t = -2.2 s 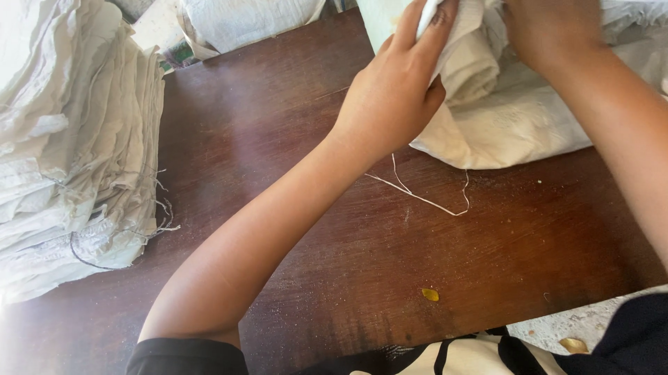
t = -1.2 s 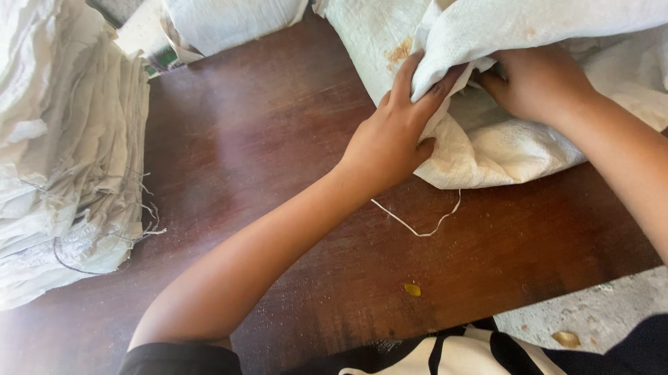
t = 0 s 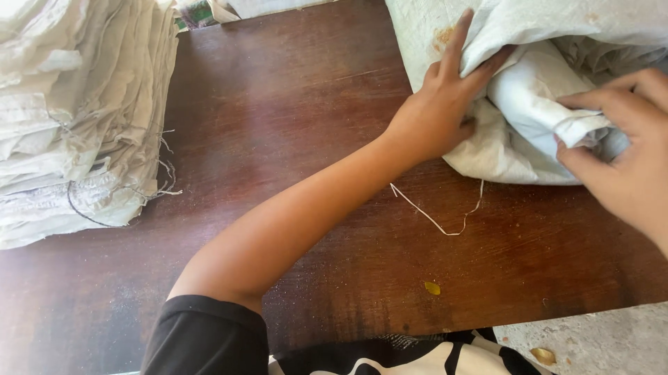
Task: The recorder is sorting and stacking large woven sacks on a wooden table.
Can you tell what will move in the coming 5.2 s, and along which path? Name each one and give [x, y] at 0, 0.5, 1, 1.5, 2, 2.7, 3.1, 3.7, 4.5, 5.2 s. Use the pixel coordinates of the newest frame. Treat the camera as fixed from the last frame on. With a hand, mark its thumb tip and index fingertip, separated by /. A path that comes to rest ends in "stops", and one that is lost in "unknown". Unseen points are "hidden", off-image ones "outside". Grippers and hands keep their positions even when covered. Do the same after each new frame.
white woven sack with black print: [548, 102] [446, 97] [300, 137] [276, 120] [285, 118] [298, 120] [301, 122] [292, 129] [280, 156] [291, 170]
large stained white woven sack: [522, 47] [407, 100] stops
left hand: [464, 127]/[505, 47] [390, 88]/[405, 52] [274, 130]/[231, 100] [316, 189]/[248, 109] [270, 158]/[270, 145] [247, 162]/[176, 109] [229, 130]/[176, 106] [336, 223]/[328, 172] [205, 144]/[188, 120] [157, 109]/[154, 111]
right hand: [561, 144]/[563, 104] [474, 143]/[473, 26] [343, 111]/[324, 119] [323, 174]/[311, 143] [337, 173]/[329, 94] [399, 145]/[407, 68] [406, 124]/[430, 94] [345, 265]/[342, 232] [361, 296]/[312, 281] [378, 263]/[360, 250]

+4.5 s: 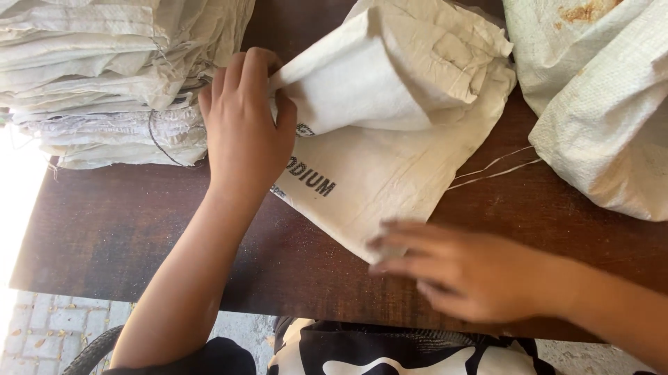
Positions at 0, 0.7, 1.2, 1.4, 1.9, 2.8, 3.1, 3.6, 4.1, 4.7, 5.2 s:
white woven sack with black print: [391, 125] [389, 143] [413, 123] [404, 116] [389, 116] [389, 116] [389, 116] [402, 112] [396, 118] [397, 117] [391, 112]
left hand: [282, 98]/[273, 68] [240, 49]/[235, 51] outside [309, 25]/[263, 2] [349, 102]/[335, 56] [362, 205]/[372, 150] [323, 295]/[345, 223] [327, 257]/[334, 227] [295, 226]/[304, 207] [395, 282]/[414, 238] [496, 225]/[493, 205]
right hand: [421, 289]/[373, 264] [436, 257]/[420, 241] [411, 285]/[403, 274] [414, 288]/[405, 277] [435, 235]/[414, 164] [484, 277]/[460, 186] [495, 283]/[481, 212] [539, 259]/[513, 215] [531, 261]/[519, 204] [539, 241]/[540, 214] [512, 253]/[513, 216]

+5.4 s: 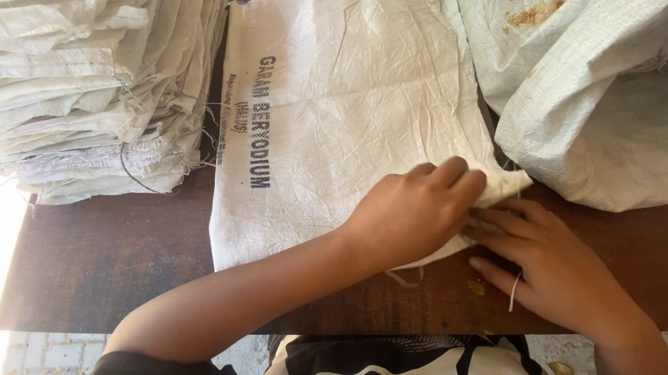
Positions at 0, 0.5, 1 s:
white woven sack with black print: [353, 120] [354, 141] [356, 144]
left hand: [475, 217]/[465, 192] [394, 317]/[423, 251] [211, 287]/[214, 243]
right hand: [475, 266]/[471, 237] [476, 297]/[461, 262] [500, 278]/[479, 253]

